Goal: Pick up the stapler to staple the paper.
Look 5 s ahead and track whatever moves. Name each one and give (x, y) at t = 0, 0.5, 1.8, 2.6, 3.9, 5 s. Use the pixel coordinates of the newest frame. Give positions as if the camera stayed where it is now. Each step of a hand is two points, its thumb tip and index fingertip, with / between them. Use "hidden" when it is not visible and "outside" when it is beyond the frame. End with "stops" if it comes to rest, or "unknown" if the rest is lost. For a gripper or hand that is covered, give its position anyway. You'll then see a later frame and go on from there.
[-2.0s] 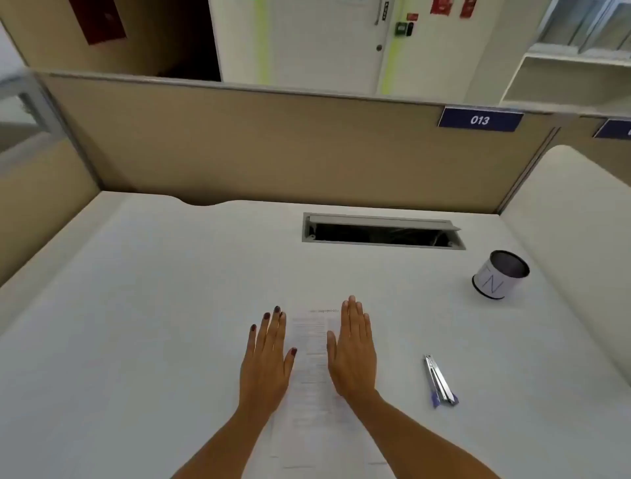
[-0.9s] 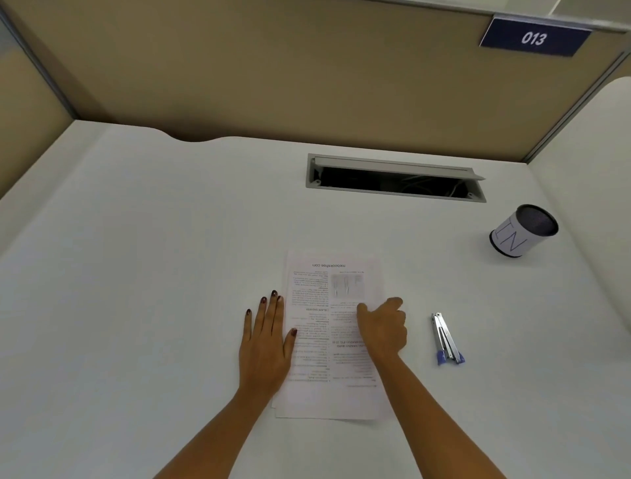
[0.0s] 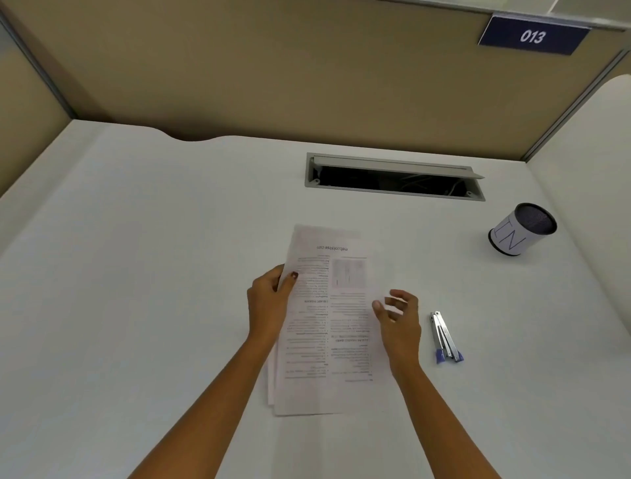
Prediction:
stack of printed paper sheets: (331, 321) (324, 316) (307, 299) (307, 300) (304, 306) (302, 310)
silver and blue stapler: (445, 338) (445, 338) (440, 329) (384, 316) (366, 316) (378, 317)
left hand: (296, 272)/(299, 265) (317, 291)/(320, 276) (321, 288)/(309, 275) (323, 277)/(313, 271) (332, 291)/(331, 286) (336, 297)/(326, 291)
right hand: (375, 302)/(390, 294) (353, 270)/(340, 273) (433, 337)/(452, 332) (367, 315)/(373, 287) (353, 315)/(354, 289) (360, 313)/(364, 291)

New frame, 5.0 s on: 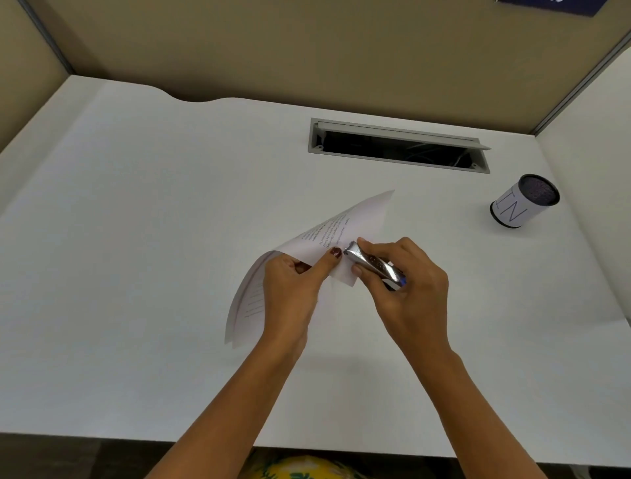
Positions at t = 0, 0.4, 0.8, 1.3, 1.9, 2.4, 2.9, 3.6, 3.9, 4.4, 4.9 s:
stack of printed paper sheets: (301, 255) (302, 253) (299, 248) (297, 247) (290, 246) (289, 250) (292, 253) (287, 249) (287, 244) (290, 243) (298, 236)
silver and blue stapler: (375, 266) (374, 264) (377, 271) (377, 258) (380, 268) (373, 270) (372, 272) (371, 279) (377, 267) (364, 259) (355, 267)
left hand: (335, 246)/(325, 240) (334, 245)/(324, 235) (335, 240)/(329, 244) (336, 237)/(329, 247) (331, 241)/(322, 244) (329, 246)/(335, 246) (332, 243)/(334, 244) (324, 241)/(324, 248) (325, 234)/(321, 242) (324, 225)/(326, 238) (331, 221)/(325, 241)
right hand: (357, 263)/(363, 242) (354, 262)/(361, 240) (370, 253)/(358, 246) (356, 260)/(363, 236) (373, 248)/(357, 244) (354, 268)/(359, 246) (352, 269)/(356, 244) (364, 265)/(354, 260) (356, 267)/(367, 237) (349, 256)/(348, 231) (347, 253)/(333, 247)

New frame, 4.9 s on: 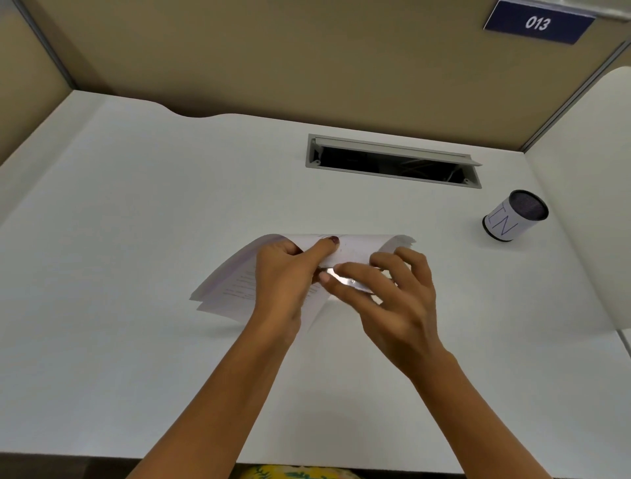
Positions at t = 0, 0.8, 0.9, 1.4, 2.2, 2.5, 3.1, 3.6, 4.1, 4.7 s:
stack of printed paper sheets: (298, 251) (305, 288) (311, 286) (331, 293) (337, 309) (334, 297) (333, 289) (328, 298) (334, 311) (319, 313)
silver and blue stapler: (353, 281) (380, 261) (384, 255) (396, 223) (363, 264) (364, 262) (357, 256) (341, 257) (348, 260) (392, 288)
left hand: (330, 237)/(323, 256) (331, 246)/(333, 254) (305, 235)/(308, 240) (338, 227)/(343, 225) (334, 237)/(337, 232) (338, 239)/(338, 230) (332, 237)/(339, 232) (320, 239)/(326, 254) (304, 250)/(306, 265) (257, 257)/(253, 277)
right hand: (346, 267)/(332, 262) (377, 260)/(373, 254) (376, 256)/(374, 253) (374, 224)/(374, 218) (347, 254)/(357, 238) (346, 252)/(362, 235) (343, 249)/(354, 237) (330, 249)/(339, 241) (336, 254)/(346, 249) (389, 278)/(373, 280)

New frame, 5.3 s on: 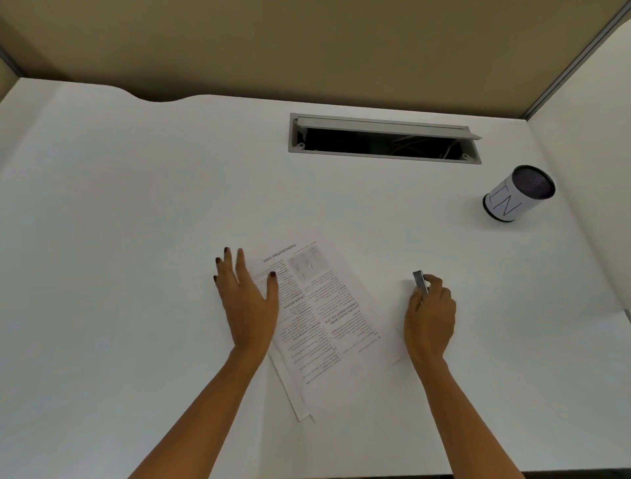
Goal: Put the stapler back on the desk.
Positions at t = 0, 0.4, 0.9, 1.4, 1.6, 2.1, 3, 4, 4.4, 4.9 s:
silver and blue stapler: (422, 286) (423, 291) (426, 302) stops
left hand: (272, 270)/(238, 248) (304, 293)/(279, 259) (301, 296)/(279, 267) (300, 295)/(279, 266) (300, 295)/(279, 266) (299, 295)/(280, 266) (321, 282)/(307, 257) (356, 278)/(341, 248) (392, 267)/(384, 239) (396, 270)/(385, 242)
right hand: (422, 291)/(429, 280) (417, 298)/(428, 286) (371, 254)/(373, 250) (375, 259)/(371, 253) (372, 257)/(368, 250) (377, 254)/(376, 250) (401, 259)/(401, 256) (402, 248)/(397, 248) (515, 209)/(512, 200) (560, 183)/(551, 170)

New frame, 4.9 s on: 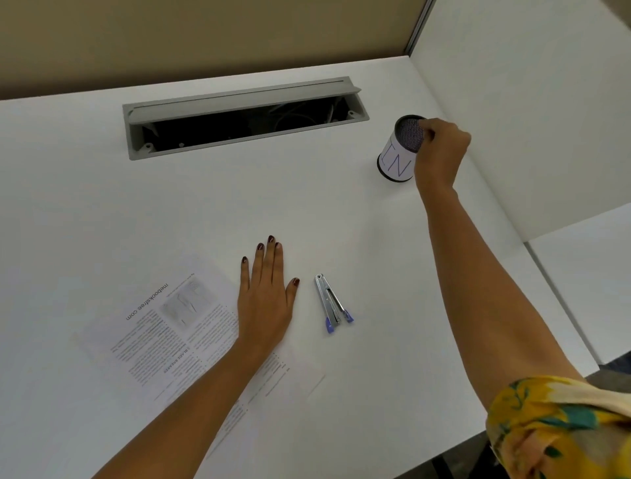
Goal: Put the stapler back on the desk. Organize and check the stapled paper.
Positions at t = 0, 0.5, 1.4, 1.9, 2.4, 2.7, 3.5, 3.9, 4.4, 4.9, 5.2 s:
stack of printed paper sheets: (202, 360) (202, 360) (202, 360) (202, 360) (202, 373) (203, 368) (133, 332) (132, 341) (141, 332) (68, 303) (122, 299)
left hand: (293, 277)/(275, 246) (290, 276)/(275, 244) (163, 366)/(136, 336) (166, 382)/(133, 353) (164, 385)/(133, 355) (158, 389)/(134, 354) (33, 382)/(43, 355) (17, 409)/(16, 395) (59, 396)/(25, 392) (51, 387)/(6, 360) outside
right hand: (439, 133)/(429, 118) (441, 132)/(431, 121) (231, 333)/(253, 302) (224, 335)/(260, 307) (227, 341)/(257, 320) (212, 341)/(247, 322) (198, 338)/(197, 316) (196, 331)/(199, 303) (215, 332)/(220, 309) (178, 371)/(192, 327) (239, 328)/(236, 320)

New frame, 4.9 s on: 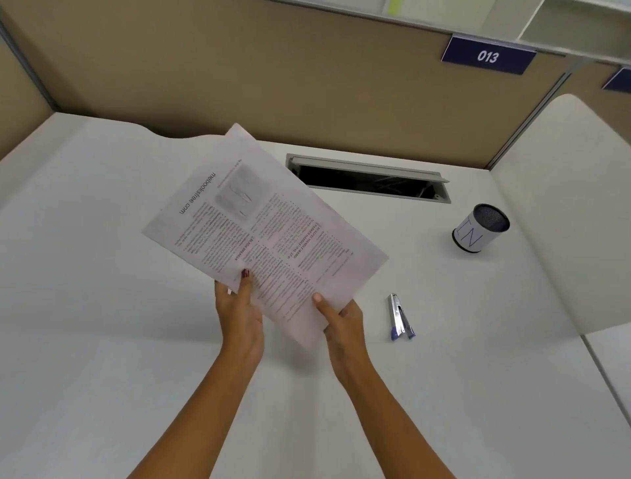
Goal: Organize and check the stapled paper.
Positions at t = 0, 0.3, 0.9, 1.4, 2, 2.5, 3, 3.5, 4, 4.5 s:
stack of printed paper sheets: (268, 235) (294, 243) (305, 274) (305, 263) (294, 257) (319, 223) (299, 260) (296, 259) (323, 254) (304, 256)
left hand: (254, 271)/(234, 250) (198, 259)/(173, 254) (236, 282)/(230, 272) (240, 275)/(235, 264) (236, 280)/(238, 292) (244, 288)/(235, 277) (253, 270)/(249, 257) (256, 289)/(250, 280) (247, 293)/(257, 285) (282, 308)/(265, 283)
right hand: (312, 295)/(323, 276) (352, 286)/(356, 277) (353, 297)/(357, 288) (352, 294)/(359, 283) (339, 298)/(355, 298) (330, 269)/(335, 252) (322, 283)/(324, 272) (324, 291)/(326, 280) (327, 290)/(328, 280) (331, 285)/(328, 278)

